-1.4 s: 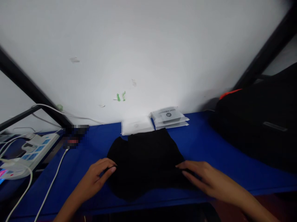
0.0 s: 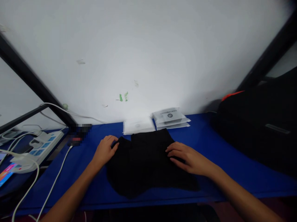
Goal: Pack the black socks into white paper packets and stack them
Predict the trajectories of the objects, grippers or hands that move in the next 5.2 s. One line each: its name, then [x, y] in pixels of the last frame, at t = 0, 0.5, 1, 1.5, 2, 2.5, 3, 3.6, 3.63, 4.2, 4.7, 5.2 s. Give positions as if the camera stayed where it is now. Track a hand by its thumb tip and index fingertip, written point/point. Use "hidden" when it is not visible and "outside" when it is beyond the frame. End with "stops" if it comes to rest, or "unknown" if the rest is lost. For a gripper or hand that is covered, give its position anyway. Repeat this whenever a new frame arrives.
black sock: [143, 153] [144, 155] [141, 155] [150, 155] [147, 155] [154, 156] [153, 151] [154, 149] [155, 149] [149, 151] [152, 146] [156, 141]
white paper packet: [139, 126] [139, 126] [139, 126] [139, 126] [139, 126] [139, 126] [139, 126] [139, 124] [140, 124] [142, 135] [149, 143] [152, 141]
left hand: [118, 143]/[118, 141] [117, 160]/[116, 154] [111, 153]/[106, 152] [135, 157]/[137, 149] [127, 155]/[121, 153] [145, 169]/[150, 156] [147, 152]/[151, 147] [129, 129]/[134, 130] [129, 129]/[134, 130] [137, 155]/[148, 140] [146, 167]/[160, 148] [142, 152]/[147, 154]
right hand: [173, 159]/[168, 159] [173, 161]/[169, 161] [174, 162]/[168, 157] [174, 164]/[166, 157] [174, 162]/[167, 157] [174, 161]/[168, 156] [161, 157]/[153, 142] [161, 154]/[147, 142] [161, 153]/[147, 142] [152, 150]/[144, 142] [150, 154]/[143, 148] [152, 155]/[149, 146]

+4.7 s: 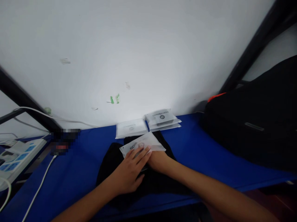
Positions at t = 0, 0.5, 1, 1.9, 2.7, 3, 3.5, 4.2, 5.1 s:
black sock: [145, 151] [149, 145] hidden hidden hidden hidden hidden hidden hidden
black sock: hidden hidden hidden [149, 178] [149, 178] [145, 183] [144, 170] [147, 146] [140, 161]
white paper packet: [142, 147] [145, 145] [143, 145] [161, 111] [163, 114] stops
left hand: [139, 173]/[153, 153] [135, 158]/[141, 159] [132, 155]/[135, 160] [142, 166]/[143, 153] [138, 183]/[138, 167] [111, 206]/[113, 195] [109, 167]/[110, 172] [127, 145]/[129, 145] [110, 171]/[112, 173]
right hand: [143, 159]/[136, 153] [145, 160]/[142, 152] [151, 148]/[148, 148] [169, 119]/[159, 110] [166, 162]/[157, 148] [186, 197]/[177, 186] [177, 159]/[174, 159] [167, 138]/[162, 138] [169, 165]/[166, 164]

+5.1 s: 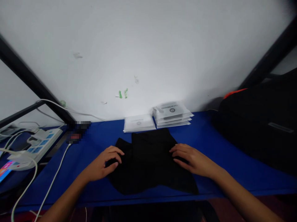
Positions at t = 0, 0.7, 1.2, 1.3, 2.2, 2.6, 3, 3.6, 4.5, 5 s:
black sock: [146, 154] [141, 150] [152, 154] [150, 153] [158, 154] [156, 151] [155, 150] [154, 154] [150, 157] [149, 143]
white paper packet: [139, 123] [139, 123] [139, 123] [139, 123] [139, 123] [139, 123] [139, 123] [139, 126] [145, 142] [141, 138]
left hand: [118, 161]/[120, 163] [113, 139]/[107, 135] [144, 152]/[145, 151] [132, 143]/[133, 139] [148, 159]/[148, 146] [146, 151]/[150, 147] [141, 136]/[143, 134] [133, 133]/[139, 128] [137, 164]/[158, 144] [135, 157]/[147, 134]
right hand: [176, 160]/[172, 159] [176, 162]/[167, 158] [175, 164]/[165, 160] [175, 164]/[165, 159] [179, 157]/[173, 149] [169, 158]/[163, 142] [168, 158]/[158, 152] [169, 159]/[151, 153] [144, 151]/[137, 144] [147, 153]/[142, 150]

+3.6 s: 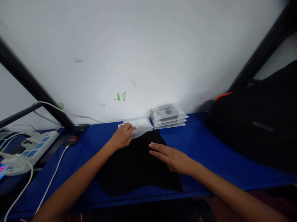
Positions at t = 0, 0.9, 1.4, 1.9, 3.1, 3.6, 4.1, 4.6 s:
black sock: [151, 154] [148, 157] [147, 143] hidden [150, 135] hidden hidden hidden
black sock: hidden hidden hidden hidden hidden [148, 169] [148, 169] [150, 161]
white paper packet: [137, 128] [143, 142] [139, 139] [141, 143] [142, 139] [144, 145] [162, 121] [168, 110]
left hand: [131, 134]/[137, 129] [136, 164]/[155, 144] [133, 157]/[145, 134] [139, 166]/[152, 144] [136, 155]/[142, 157] [131, 159]/[137, 161] [125, 171]/[127, 155] [139, 183]/[140, 158]
right hand: [166, 159]/[149, 153] [142, 151]/[135, 145] [145, 154]/[140, 150] [151, 152]/[146, 149] [143, 156]/[140, 155] [162, 139]/[159, 136] [169, 123]/[159, 116] [172, 119]/[167, 108]

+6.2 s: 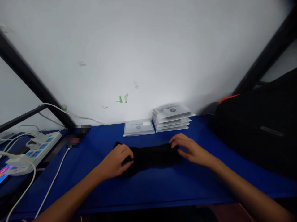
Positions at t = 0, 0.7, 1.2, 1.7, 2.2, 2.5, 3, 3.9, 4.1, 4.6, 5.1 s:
black sock: [148, 157] [142, 160] [140, 162] [136, 151] [148, 153] [145, 153] [148, 154] [156, 162] [155, 162] [148, 160] [150, 154]
white paper packet: [139, 127] [139, 127] [139, 127] [139, 127] [139, 127] [139, 127] [139, 127] [139, 128] [140, 131] [143, 142] [149, 149]
left hand: [131, 160]/[133, 159] [113, 156]/[112, 161] [114, 166]/[111, 158] [110, 142]/[107, 138] [134, 148]/[134, 142] [131, 152]/[125, 147] [144, 170]/[147, 155] [130, 136]/[135, 137] [133, 142]/[140, 139] [134, 164]/[152, 148] [136, 159]/[145, 155]
right hand: [176, 150]/[172, 150] [171, 159]/[167, 159] [170, 158]/[168, 157] [168, 169]/[161, 160] [167, 172]/[159, 161] [168, 171]/[160, 159] [169, 167]/[162, 157] [172, 166]/[155, 156] [168, 164]/[151, 155] [153, 162]/[145, 150] [153, 153]/[146, 151]

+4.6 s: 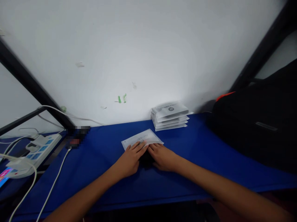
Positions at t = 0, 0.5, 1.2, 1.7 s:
black sock: [147, 158] [148, 152] hidden hidden
white paper packet: [142, 141] [148, 147] [144, 145] [152, 155]
left hand: [134, 163]/[151, 146] [135, 157]/[144, 154] [130, 155]/[134, 157] [144, 168]/[149, 165]
right hand: [152, 161]/[145, 148] [152, 151]/[145, 149] [159, 142]/[155, 143] [164, 152]/[149, 149]

